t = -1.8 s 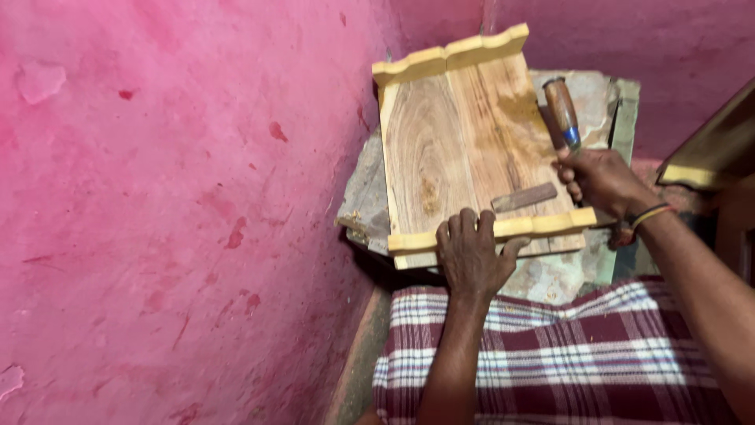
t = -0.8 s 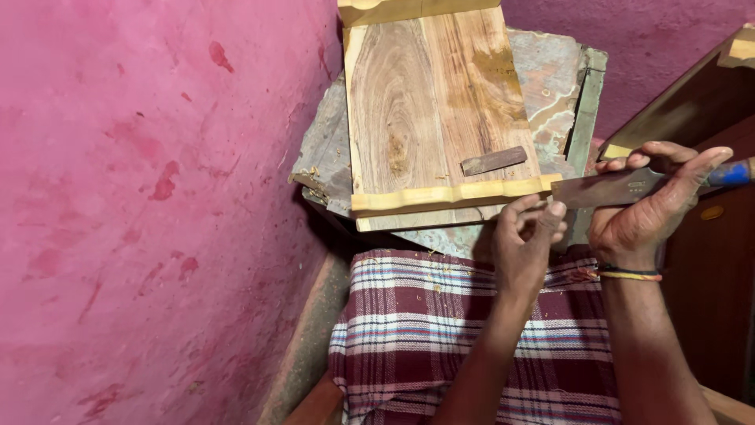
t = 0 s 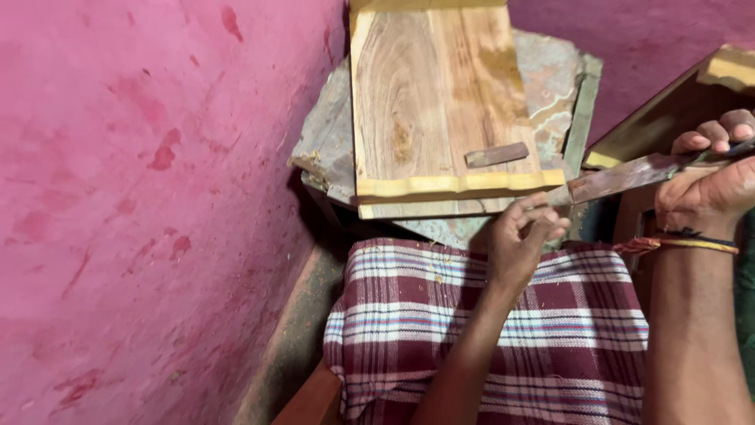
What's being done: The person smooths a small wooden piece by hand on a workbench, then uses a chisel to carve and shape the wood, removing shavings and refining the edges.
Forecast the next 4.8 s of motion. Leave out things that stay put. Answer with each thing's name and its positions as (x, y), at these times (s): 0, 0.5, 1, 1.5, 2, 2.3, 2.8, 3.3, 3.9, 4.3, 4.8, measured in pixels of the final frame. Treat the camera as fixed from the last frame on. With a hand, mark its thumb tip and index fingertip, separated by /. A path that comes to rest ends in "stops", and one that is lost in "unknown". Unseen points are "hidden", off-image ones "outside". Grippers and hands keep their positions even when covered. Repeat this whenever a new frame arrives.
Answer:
wide chisel with wooden handle and blue band: (684, 162) (653, 177) (636, 164) (622, 166) (618, 166) (616, 166) (616, 168) (616, 171) (610, 160) (608, 158) (604, 165)
left hand: (555, 210)/(548, 191) (570, 209)/(572, 208) (538, 222)/(536, 180) (543, 195)/(546, 192) (546, 193)/(543, 185) (549, 193)/(545, 183) (548, 191)/(542, 186) stops
right hand: outside/(743, 139) (710, 160)/(660, 170) (687, 145)/(645, 167) (675, 148)/(630, 168) (667, 148)/(628, 167) (662, 146)/(626, 166) (666, 147)/(628, 165) (673, 153)/(627, 171) (664, 138)/(622, 162) (659, 145)/(606, 160) (654, 153)/(607, 166)

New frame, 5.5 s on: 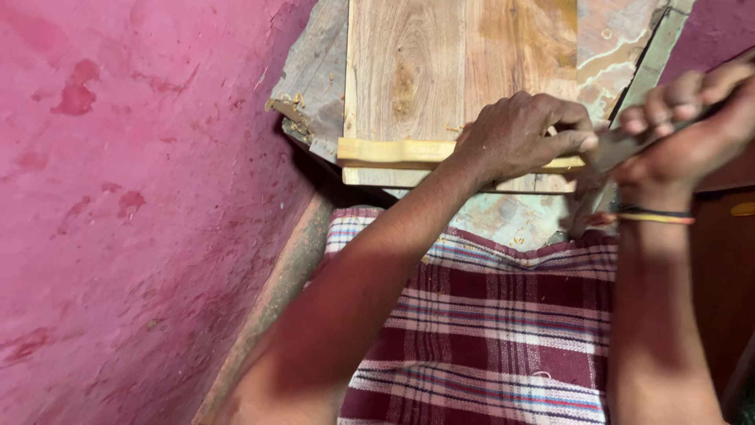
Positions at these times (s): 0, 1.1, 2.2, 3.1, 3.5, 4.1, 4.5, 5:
wide chisel with wooden handle and blue band: (687, 119) (670, 131) (671, 146) (676, 155) (670, 164) (700, 151) (674, 144) (669, 145)
left hand: (590, 147)/(571, 148) (576, 158)/(573, 150) (577, 157)/(572, 149) (573, 154)/(570, 145) (571, 152)/(568, 148) (560, 130)/(555, 140) (560, 143)/(566, 147) (570, 162)/(573, 153)
right hand: outside/(698, 127) (743, 122)/(672, 132) outside/(681, 140) (754, 160)/(682, 152) (744, 159)/(681, 159) outside/(719, 140) outside/(675, 147) (749, 140)/(667, 149)

